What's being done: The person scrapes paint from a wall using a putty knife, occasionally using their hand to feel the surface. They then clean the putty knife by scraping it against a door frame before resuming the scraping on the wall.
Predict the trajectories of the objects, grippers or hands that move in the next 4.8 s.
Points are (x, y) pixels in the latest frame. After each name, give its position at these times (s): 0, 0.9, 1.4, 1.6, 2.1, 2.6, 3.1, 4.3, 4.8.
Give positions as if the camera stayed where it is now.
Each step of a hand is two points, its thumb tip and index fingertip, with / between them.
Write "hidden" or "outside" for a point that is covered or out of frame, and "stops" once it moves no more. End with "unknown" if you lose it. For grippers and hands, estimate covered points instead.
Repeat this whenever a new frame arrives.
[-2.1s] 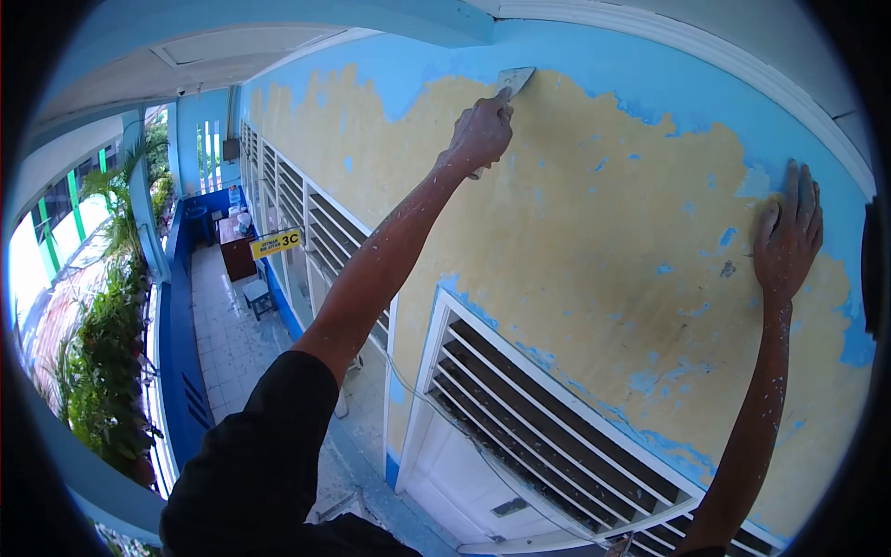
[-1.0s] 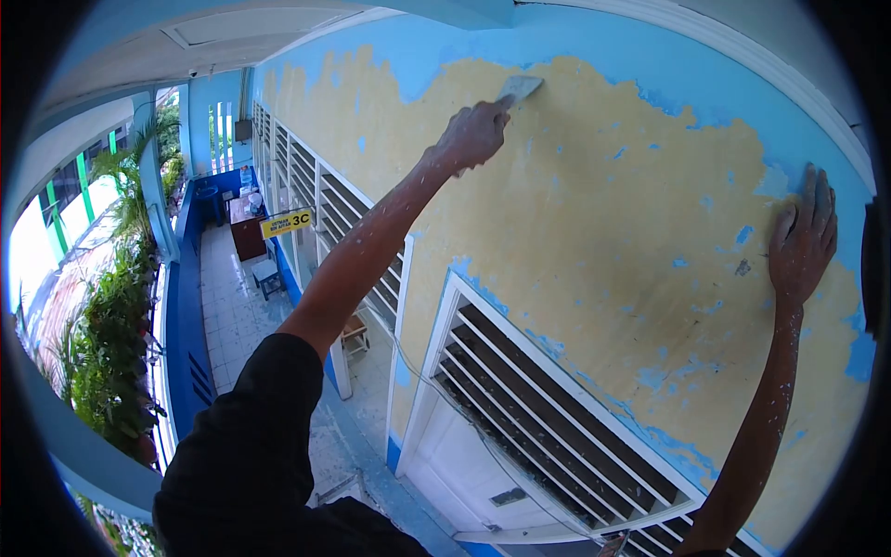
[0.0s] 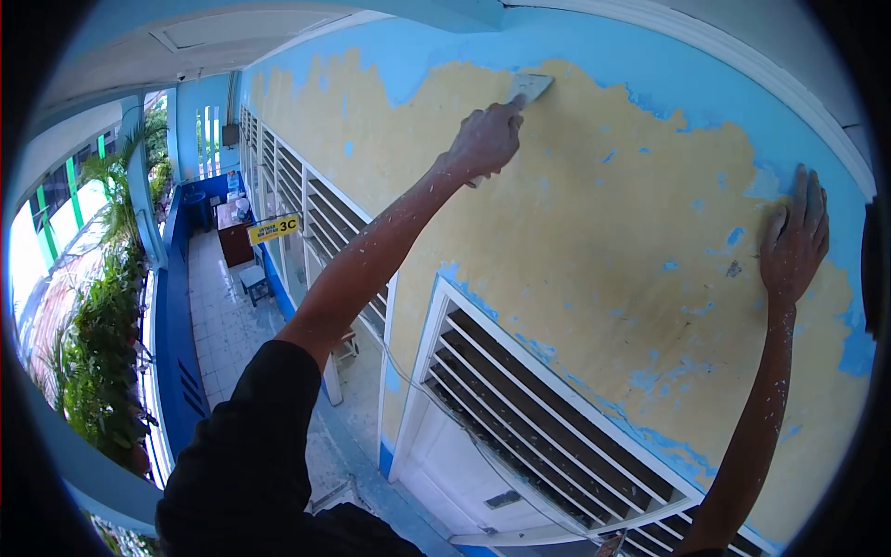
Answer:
metal putty knife: (526, 92) (516, 137) (584, 108) (590, 109) (592, 103) (596, 135) (628, 107) (634, 137) (649, 121)
left hand: (511, 114)/(514, 105) (506, 173)/(512, 146) (564, 138)/(568, 122) (575, 135)/(573, 127) (579, 126)/(574, 126) (574, 161)/(582, 135) (608, 145)/(612, 124) (613, 162)/(610, 145) (630, 162)/(630, 143)

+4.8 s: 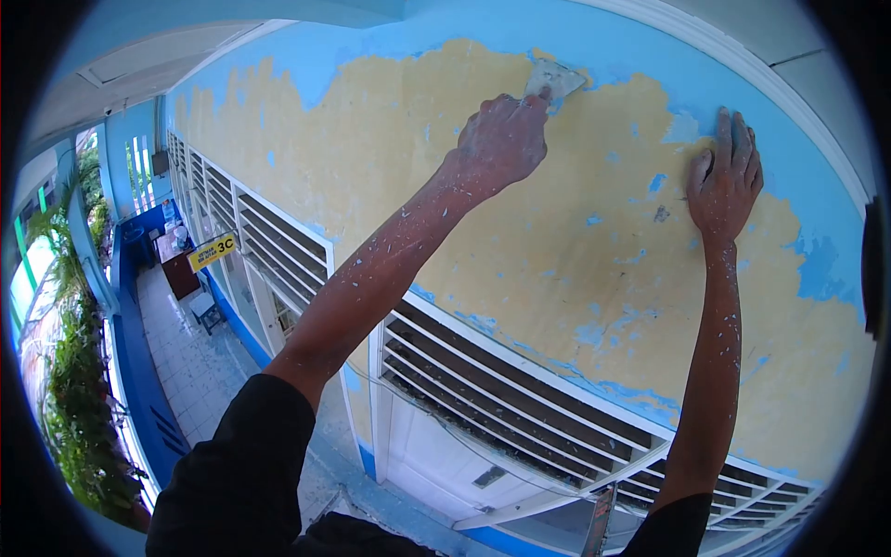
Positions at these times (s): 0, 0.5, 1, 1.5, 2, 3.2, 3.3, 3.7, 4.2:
metal putty knife: (550, 84) (558, 96) (551, 84) (537, 97) (556, 85) (507, 59) (496, 59) (498, 70) (493, 84)
left hand: (533, 126)/(533, 108) (544, 132)/(537, 117) (536, 118)/(528, 106) (527, 137)/(523, 106) (545, 137)/(542, 102) (507, 99)/(499, 73) (499, 96)/(492, 73) (492, 108)/(487, 90) (489, 117)/(485, 95)

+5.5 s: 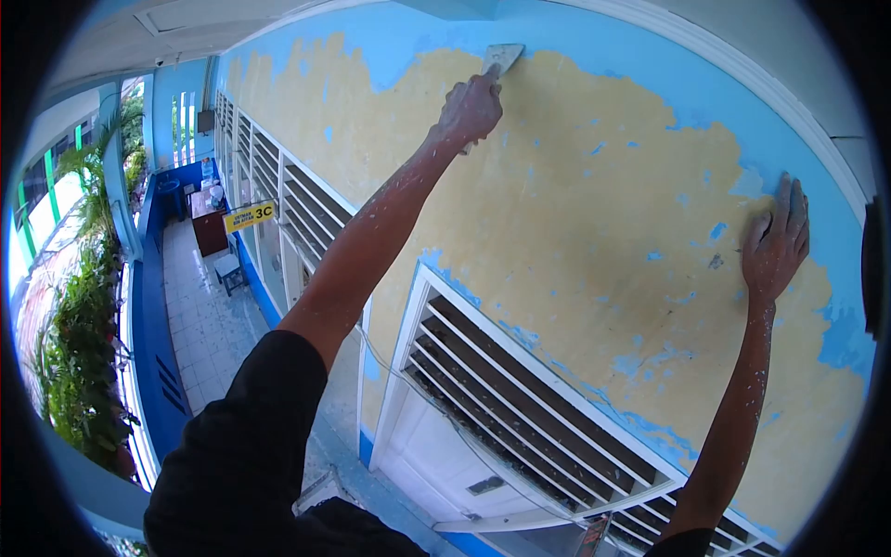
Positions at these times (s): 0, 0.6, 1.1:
metal putty knife: (500, 61) (400, 384) hidden
left hand: (496, 93)/(501, 81) (389, 407)/(395, 389) (278, 508)/(273, 503)
right hand: (776, 216)/(787, 174) (779, 212)/(789, 175) (738, 216)/(762, 179)

